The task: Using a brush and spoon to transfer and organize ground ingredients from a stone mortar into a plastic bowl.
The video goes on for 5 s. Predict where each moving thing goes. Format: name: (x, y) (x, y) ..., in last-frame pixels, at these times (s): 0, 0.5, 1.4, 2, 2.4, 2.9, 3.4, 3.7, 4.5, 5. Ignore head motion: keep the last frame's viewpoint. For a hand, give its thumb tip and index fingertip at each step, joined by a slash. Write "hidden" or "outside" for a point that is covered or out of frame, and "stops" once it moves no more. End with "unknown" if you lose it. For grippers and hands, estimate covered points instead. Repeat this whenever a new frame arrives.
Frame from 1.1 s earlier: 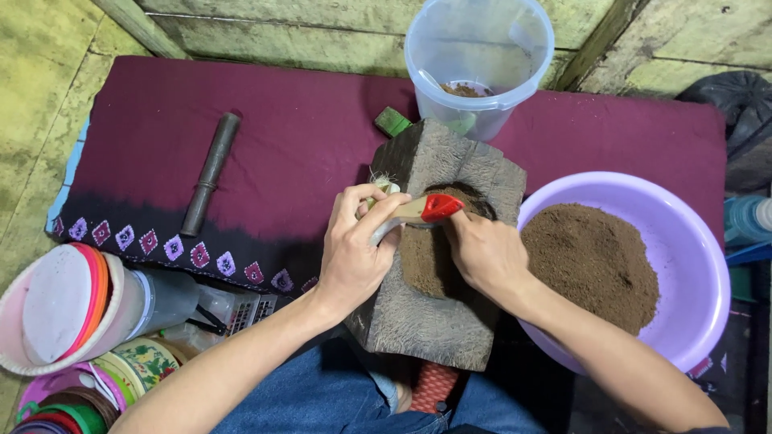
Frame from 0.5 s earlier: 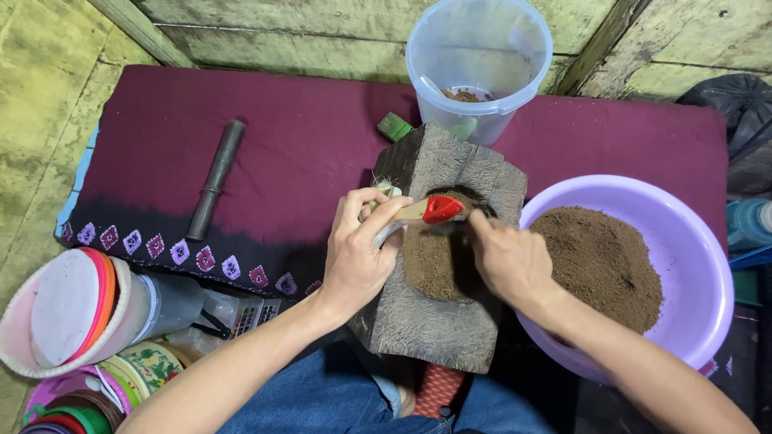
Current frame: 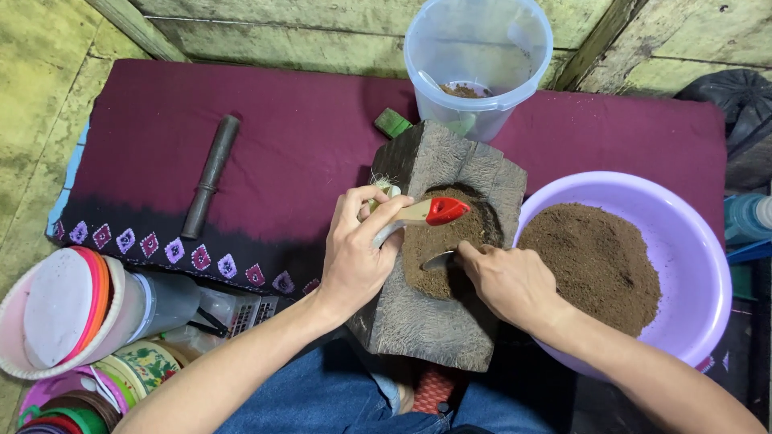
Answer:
metal spoon: (446, 257) (452, 255) (461, 252) (441, 262) (440, 243) (441, 265) (439, 276) (484, 212) (486, 219) (482, 250)
right hand: (477, 261)/(473, 261) (457, 240)/(455, 232) (487, 263)/(485, 260) (471, 268)/(464, 268) (468, 250)/(462, 238) (475, 262)/(462, 259) (474, 279)/(458, 270) (517, 229)/(508, 214) (517, 246)/(495, 213) (514, 277)/(492, 243)

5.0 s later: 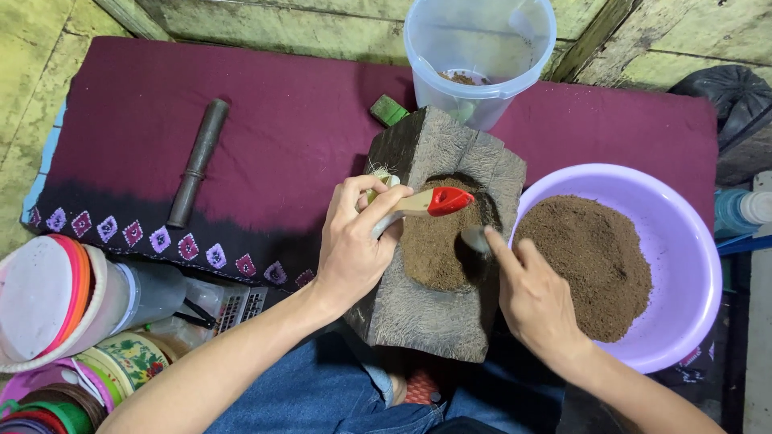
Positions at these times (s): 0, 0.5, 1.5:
metal spoon: (480, 241) (484, 259) (479, 211)
right hand: (512, 269)/(490, 234) (509, 293)/(493, 247) (507, 244)/(490, 209)

